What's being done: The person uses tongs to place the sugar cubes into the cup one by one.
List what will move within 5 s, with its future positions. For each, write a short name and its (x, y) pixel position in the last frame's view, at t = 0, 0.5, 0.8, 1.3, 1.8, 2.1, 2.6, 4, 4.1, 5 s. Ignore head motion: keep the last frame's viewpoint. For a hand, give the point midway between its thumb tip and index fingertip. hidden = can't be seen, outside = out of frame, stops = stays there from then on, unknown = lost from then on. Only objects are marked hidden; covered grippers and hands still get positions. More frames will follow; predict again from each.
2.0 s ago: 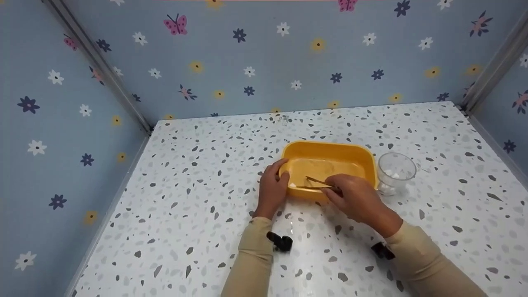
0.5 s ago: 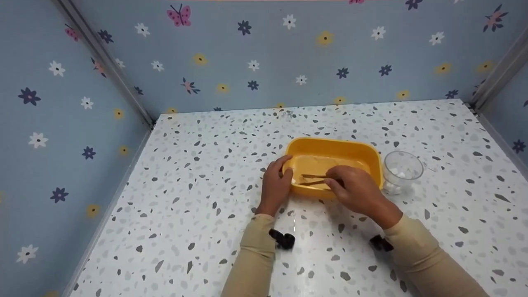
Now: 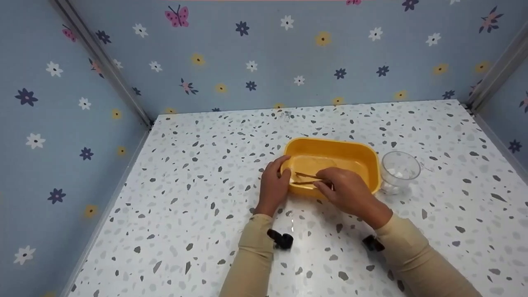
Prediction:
metal tongs: (310, 179) (310, 182) (309, 182) (310, 182) (309, 179) (311, 177) (319, 170) (344, 170) (346, 168) (371, 157)
white sugar cube: (291, 180) (291, 180) (292, 176) (292, 178) (293, 176) (294, 173) (303, 165) (329, 163) (333, 161) (357, 148)
right hand: (309, 179) (310, 182) (309, 182) (308, 182) (310, 178) (313, 175) (322, 170) (345, 160) (347, 159) (373, 147)

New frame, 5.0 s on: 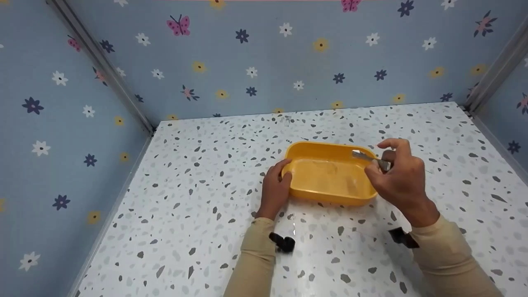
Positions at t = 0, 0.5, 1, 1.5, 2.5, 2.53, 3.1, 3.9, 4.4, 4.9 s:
metal tongs: (370, 159) (377, 158) (384, 155) (392, 153) (405, 153) (405, 153) (409, 158) (409, 162) (409, 166) (409, 166)
white sugar cube: (356, 151) (363, 150) (370, 148) (376, 148) (390, 154) (390, 153) (395, 166) (398, 172) hidden hidden
right hand: (372, 150) (377, 148) (387, 144) (395, 141) (409, 139) (409, 139) (409, 140) (409, 143) (406, 147) (408, 147)

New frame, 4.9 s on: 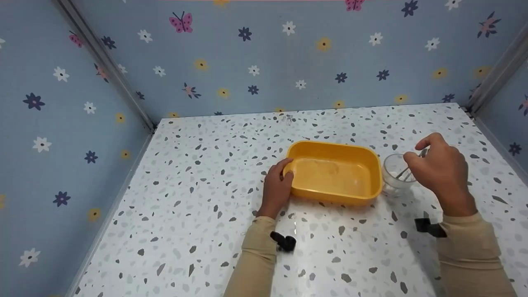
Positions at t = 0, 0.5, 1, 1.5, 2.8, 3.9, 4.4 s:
metal tongs: (411, 167) (410, 165) (408, 158) (402, 153) (361, 183) (353, 186) (352, 194)
right hand: (410, 148) (412, 146) (414, 143) (410, 143) (369, 170) (363, 176) (363, 183)

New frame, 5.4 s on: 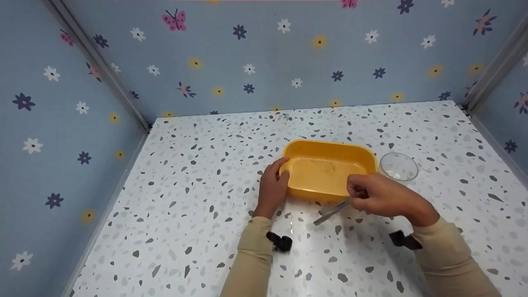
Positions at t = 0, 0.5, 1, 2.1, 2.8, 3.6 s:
metal tongs: (338, 208) (337, 213) (335, 220) (336, 225) (335, 225) (341, 226)
right hand: (349, 196) (346, 208) (339, 216) (348, 223) (350, 225) (348, 193)

